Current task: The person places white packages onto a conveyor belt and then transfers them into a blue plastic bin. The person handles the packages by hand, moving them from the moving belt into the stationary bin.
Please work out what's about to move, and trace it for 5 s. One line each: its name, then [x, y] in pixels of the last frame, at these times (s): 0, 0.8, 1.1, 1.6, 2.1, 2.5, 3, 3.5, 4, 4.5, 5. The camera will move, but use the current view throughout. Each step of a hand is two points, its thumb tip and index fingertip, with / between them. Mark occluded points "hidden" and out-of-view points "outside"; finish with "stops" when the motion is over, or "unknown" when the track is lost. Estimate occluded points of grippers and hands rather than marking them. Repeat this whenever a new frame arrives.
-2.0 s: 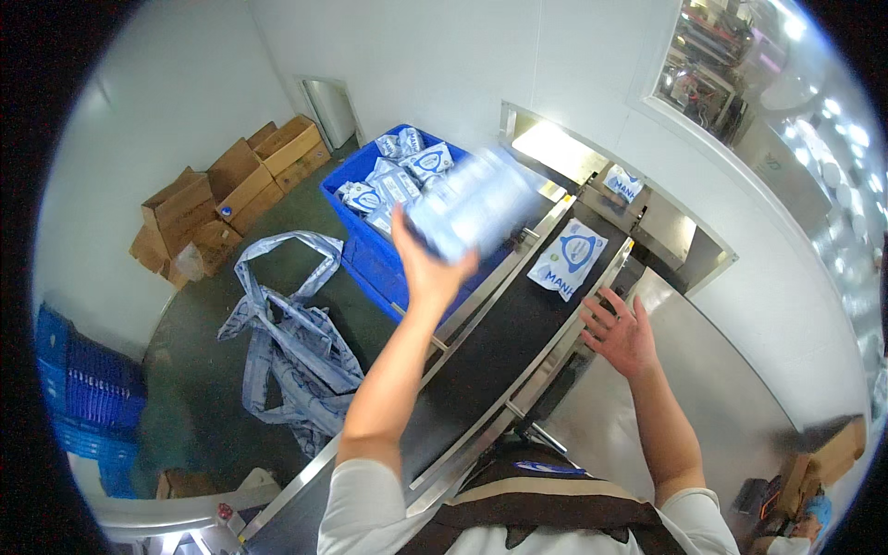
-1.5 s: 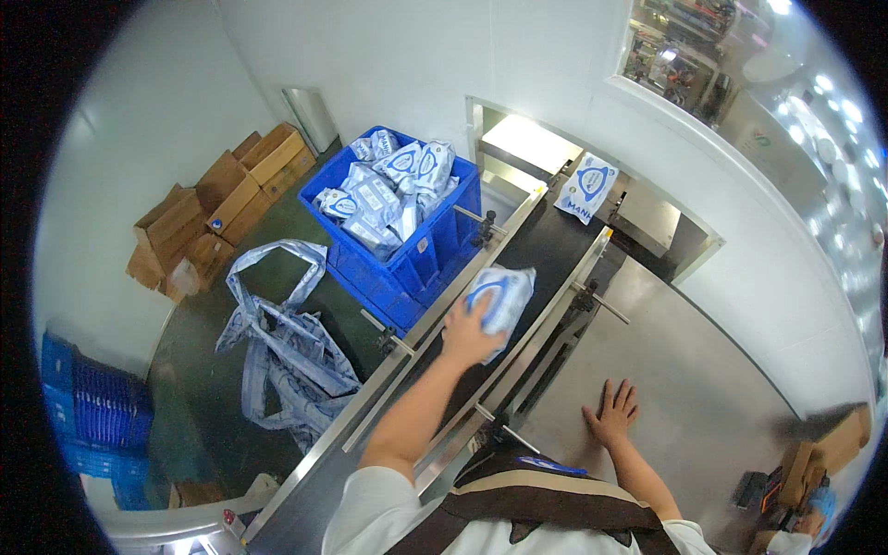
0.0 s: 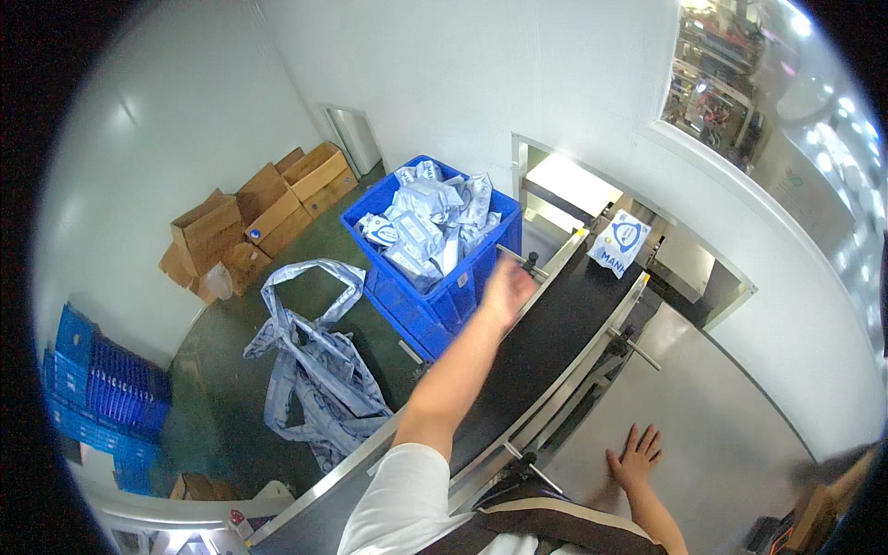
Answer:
white and blue wipes package: [620, 243] [545, 321] [421, 232] [428, 232] [428, 232] hidden hidden hidden hidden hidden hidden
white and blue wipes package: hidden [634, 226] [634, 226] [606, 269] [516, 279] [430, 205] [430, 205] [430, 205] hidden hidden hidden
white and blue wipes package: hidden hidden hidden [645, 222] [645, 222] [645, 222] [607, 276] [511, 275] [433, 222] stops
white and blue wipes package: hidden hidden hidden hidden hidden hidden [645, 218] [645, 218] [645, 218] [591, 297] [457, 201]
left hand: [505, 255]/[518, 263] [526, 325]/[534, 313] [409, 247]/[434, 247] [608, 314]/[595, 271] [469, 296]/[504, 284] [502, 246]/[509, 254] [598, 314]/[591, 273] [460, 291]/[495, 282] [563, 291]/[545, 279] [574, 337]/[567, 293] [414, 239]/[436, 240]

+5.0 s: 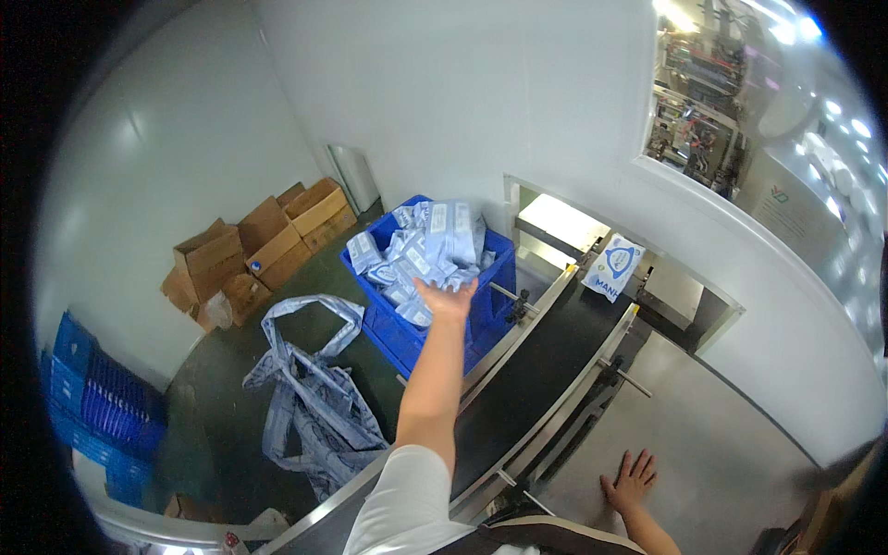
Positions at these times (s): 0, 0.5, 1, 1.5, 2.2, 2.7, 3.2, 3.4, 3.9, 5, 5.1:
white and blue wipes package: [452, 243] [461, 222] [461, 222] hidden hidden hidden hidden hidden hidden hidden hidden
white and blue wipes package: [612, 266] [612, 266] [528, 345] [432, 229] [432, 229] [432, 229] [432, 229] [432, 229] hidden hidden hidden
white and blue wipes package: hidden [622, 251] [622, 251] [622, 251] [545, 349] [388, 263] [388, 263] [388, 263] [388, 263] hidden hidden
white and blue wipes package: hidden hidden hidden hidden [566, 269] [566, 269] [566, 269] [564, 329] [431, 252] [393, 279] [393, 279]
white and blue wipes package: hidden hidden hidden hidden hidden hidden [603, 258] [603, 258] [603, 258] [480, 314] [469, 299]
left hand: [412, 279]/[433, 280] [593, 349]/[561, 307] [490, 348]/[523, 345] [486, 284]/[495, 296] [534, 375]/[523, 347] [427, 289]/[445, 303] [586, 358]/[559, 318] [564, 379]/[547, 335] [420, 306]/[447, 301] [435, 332]/[470, 315] [429, 316]/[465, 298]

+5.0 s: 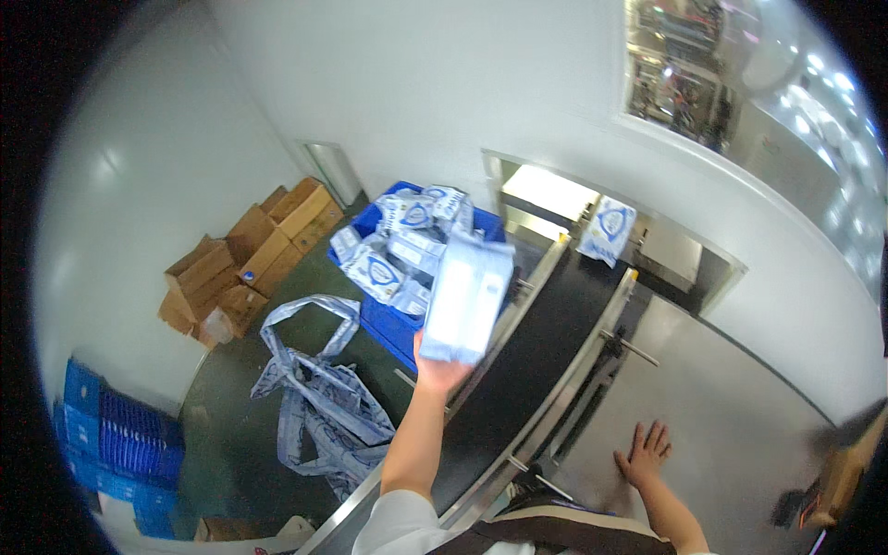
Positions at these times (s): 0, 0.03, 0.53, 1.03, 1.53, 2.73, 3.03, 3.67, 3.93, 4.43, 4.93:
white and blue wipes package: [466, 298] [453, 284] [400, 250] stops
white and blue wipes package: [606, 230] [606, 230] [606, 230] [541, 336] [462, 220] stops
white and blue wipes package: hidden hidden hidden hidden hidden [603, 242] [584, 273] [514, 300] [452, 229] [439, 247] [439, 247]
white and blue wipes package: hidden hidden hidden hidden hidden hidden [618, 224] [618, 224] [618, 224] [577, 281] [522, 336]
left hand: [424, 322]/[459, 299] [416, 306]/[452, 282] [565, 319]/[544, 294] [531, 342]/[531, 327] [532, 292]/[536, 296] [513, 269]/[518, 274] [590, 316]/[570, 286] [470, 315]/[505, 303] [421, 271]/[450, 256] [582, 316]/[563, 283] [494, 346]/[513, 332]

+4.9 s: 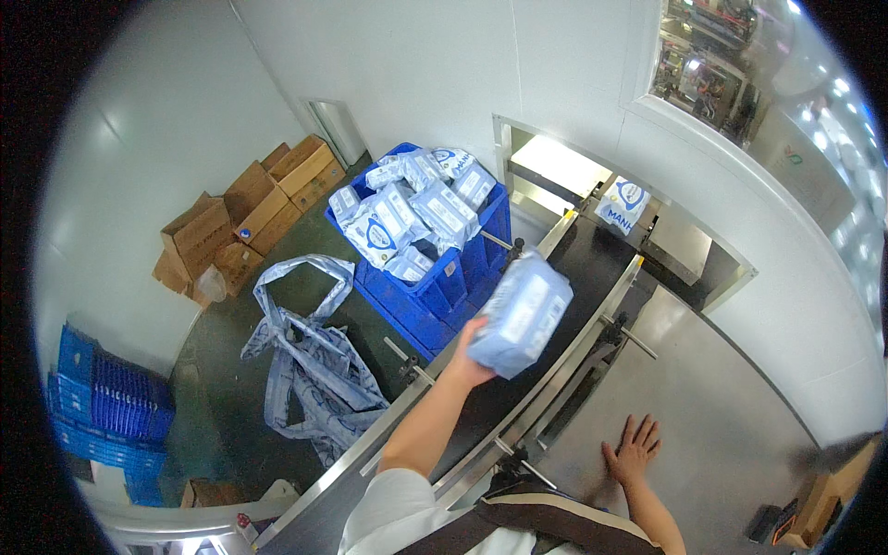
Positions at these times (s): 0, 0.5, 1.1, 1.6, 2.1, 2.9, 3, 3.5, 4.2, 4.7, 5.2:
white and blue wipes package: [520, 315] [435, 232] [432, 166] [432, 166] hidden hidden hidden hidden hidden hidden hidden
white and blue wipes package: [622, 204] [622, 204] [555, 301] [479, 299] [477, 188] stops
white and blue wipes package: hidden hidden [581, 220] [581, 220] [581, 220] [468, 320] [457, 293] [397, 178] stops
white and blue wipes package: hidden hidden hidden hidden [574, 226] [574, 226] [574, 226] [568, 283] [472, 308] [399, 151] [399, 151]
white and blue wipes package: hidden hidden hidden hidden hidden hidden hidden [558, 235] [558, 235] [558, 235] [530, 339]
left hand: [490, 322]/[510, 308] [394, 250]/[432, 227] [563, 344]/[553, 296] [431, 320]/[473, 304] [418, 205]/[444, 208] [418, 337]/[461, 321] [405, 308]/[448, 286] [580, 318]/[555, 282] [430, 323]/[465, 306] [508, 228]/[507, 226] [515, 336]/[515, 320]

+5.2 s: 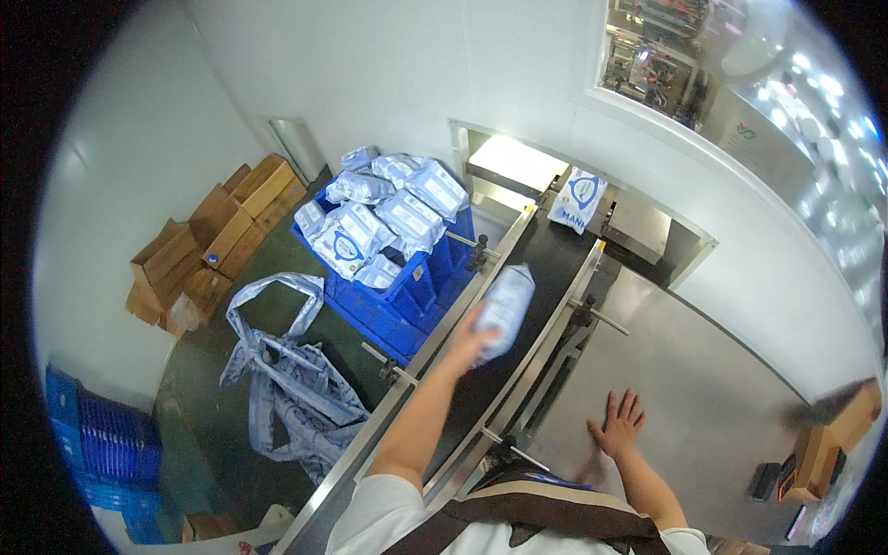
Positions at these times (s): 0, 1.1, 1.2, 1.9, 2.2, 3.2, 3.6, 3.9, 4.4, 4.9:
white and blue wipes package: [502, 312] [401, 284] [401, 284] hidden hidden hidden hidden hidden hidden hidden
white and blue wipes package: [577, 198] [510, 300] [504, 310] [363, 311] [327, 188] hidden hidden hidden hidden hidden
white and blue wipes package: hidden [577, 191] [577, 191] [577, 191] [577, 191] [402, 392] [370, 393] [356, 317] [310, 220] [310, 220]
white and blue wipes package: hidden hidden hidden [571, 190] [571, 190] [540, 250] [508, 304] [476, 340] [419, 340] [331, 267]
white and blue wipes package: hidden hidden hidden hidden hidden [548, 203] [548, 203] [548, 203] [548, 203] [534, 288]
left hand: [487, 328]/[486, 313] [528, 345]/[514, 304] [512, 351]/[501, 308] [334, 329]/[361, 302] [336, 237]/[374, 227] [368, 419]/[396, 399] [343, 421]/[370, 395] [321, 331]/[346, 307] [430, 331]/[452, 324] [319, 286]/[337, 279]
right hand: [590, 425]/[614, 395] [593, 424]/[618, 393] [593, 424]/[618, 394] [596, 421]/[621, 390] [598, 414]/[621, 384] [531, 281]/[540, 243] [525, 316]/[523, 289] [560, 314]/[548, 293] [522, 301]/[493, 305] [508, 339]/[506, 307]

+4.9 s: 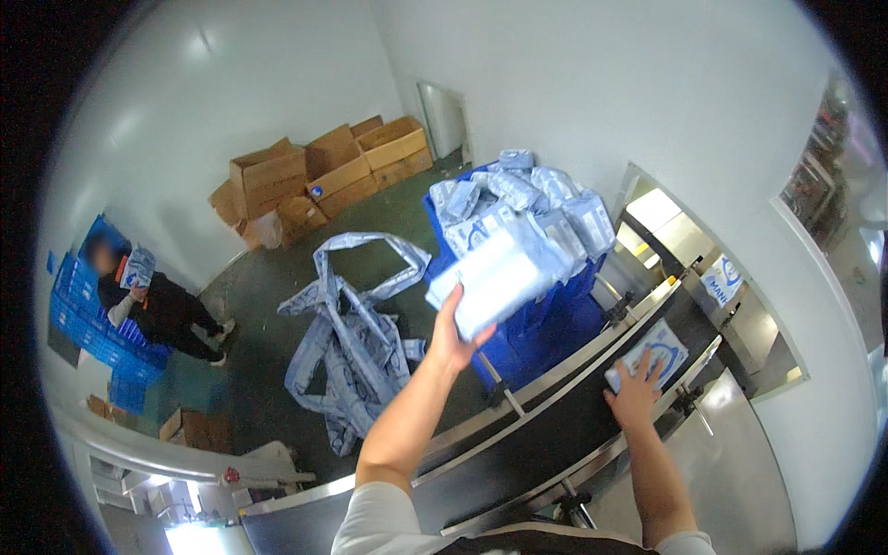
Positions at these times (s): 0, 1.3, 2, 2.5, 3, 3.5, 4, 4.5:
white and blue wipes package: [649, 358] [534, 168] stops
white and blue wipes package: [721, 279] [721, 279] [572, 353] [543, 242] [475, 164] [475, 164] [475, 164] hidden
white and blue wipes package: hidden [718, 275] [718, 275] [642, 357] [625, 392] [541, 336] [556, 142] [556, 142]
white and blue wipes package: hidden hidden [751, 285] [751, 285] [751, 285] [672, 338] [657, 383] [637, 373]
left hand: [455, 280]/[470, 279] [606, 333]/[596, 303] [508, 348]/[546, 340] [494, 228]/[538, 221] [572, 372]/[586, 368] [490, 346]/[499, 338] [559, 180]/[554, 204] [556, 356]/[552, 345]
right hand: [606, 397]/[616, 366] [674, 395]/[680, 379] [647, 360]/[669, 327] [611, 395]/[620, 363] [675, 395]/[646, 377] [627, 345]/[650, 318] [598, 404]/[618, 373] [647, 362]/[625, 351]

